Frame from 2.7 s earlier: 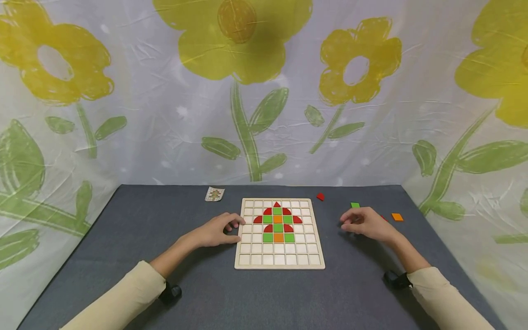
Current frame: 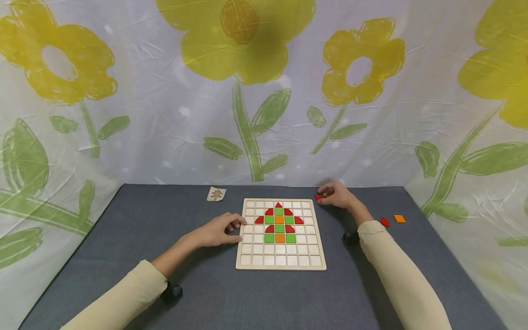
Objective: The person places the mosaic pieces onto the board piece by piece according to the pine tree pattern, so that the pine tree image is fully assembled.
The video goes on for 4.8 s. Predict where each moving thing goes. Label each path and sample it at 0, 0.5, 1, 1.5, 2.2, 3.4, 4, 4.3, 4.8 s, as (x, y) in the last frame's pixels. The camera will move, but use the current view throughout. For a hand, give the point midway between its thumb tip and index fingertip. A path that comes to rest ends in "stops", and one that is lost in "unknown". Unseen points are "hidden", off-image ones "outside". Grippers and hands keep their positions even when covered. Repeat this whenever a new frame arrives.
red quarter-circle mosaic piece: (318, 197) (318, 197) (322, 198) (325, 197) (319, 202) (298, 221) (277, 230) (268, 231) (260, 235)
right hand: (311, 197) (310, 199) (312, 200) (314, 199) (308, 205) (290, 220) (272, 225) (262, 227) (255, 230)

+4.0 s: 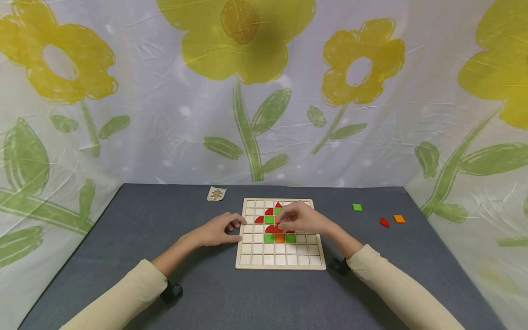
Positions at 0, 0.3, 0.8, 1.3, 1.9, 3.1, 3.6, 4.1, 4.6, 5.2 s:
red quarter-circle mosaic piece: (277, 229) (268, 231) (260, 235) stops
right hand: (272, 225) (262, 227) (255, 230) (252, 231) (253, 233) (252, 236) (259, 232) (291, 229) (332, 227) (369, 220)

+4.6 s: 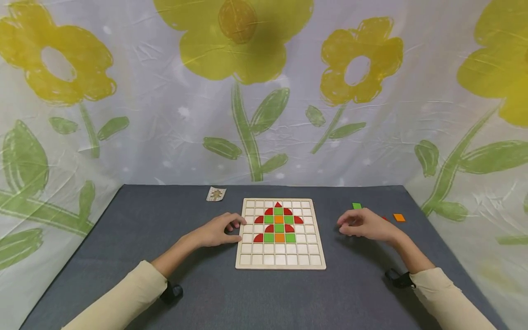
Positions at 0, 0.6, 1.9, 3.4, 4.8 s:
red quarter-circle mosaic piece: (385, 218) hidden (384, 219) (377, 216) (326, 225)
right hand: (332, 226) (368, 220) (373, 218) (366, 216) (318, 224)

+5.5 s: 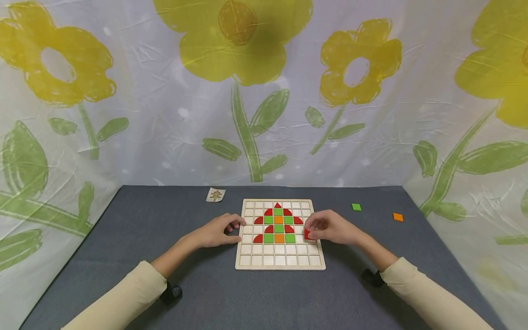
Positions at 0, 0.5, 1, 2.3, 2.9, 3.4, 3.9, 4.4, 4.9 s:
right hand: (300, 232) (294, 234) (291, 235) (291, 236) (298, 233) (317, 230) (343, 219) (351, 208) (348, 203)

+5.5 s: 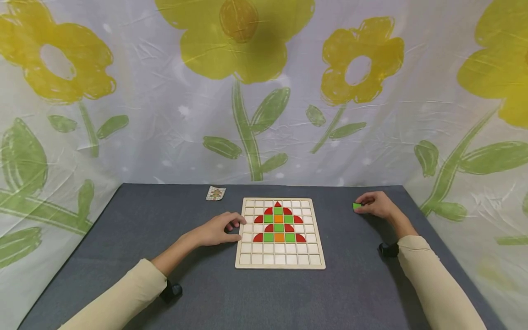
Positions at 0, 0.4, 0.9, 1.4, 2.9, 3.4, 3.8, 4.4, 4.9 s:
green square mosaic piece: (357, 206) (357, 207) (357, 208) (355, 210) (321, 229) (305, 237) (292, 242) (282, 246) (279, 247)
right hand: (347, 207) (348, 207) (350, 207) (348, 207) (315, 227) (299, 235) (287, 239) (276, 244) (274, 244)

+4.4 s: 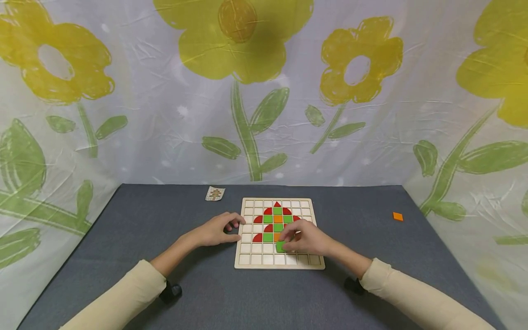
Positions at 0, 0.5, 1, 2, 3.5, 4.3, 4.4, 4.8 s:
right hand: (275, 244) (273, 244) (273, 245) (289, 240) (388, 214) stops

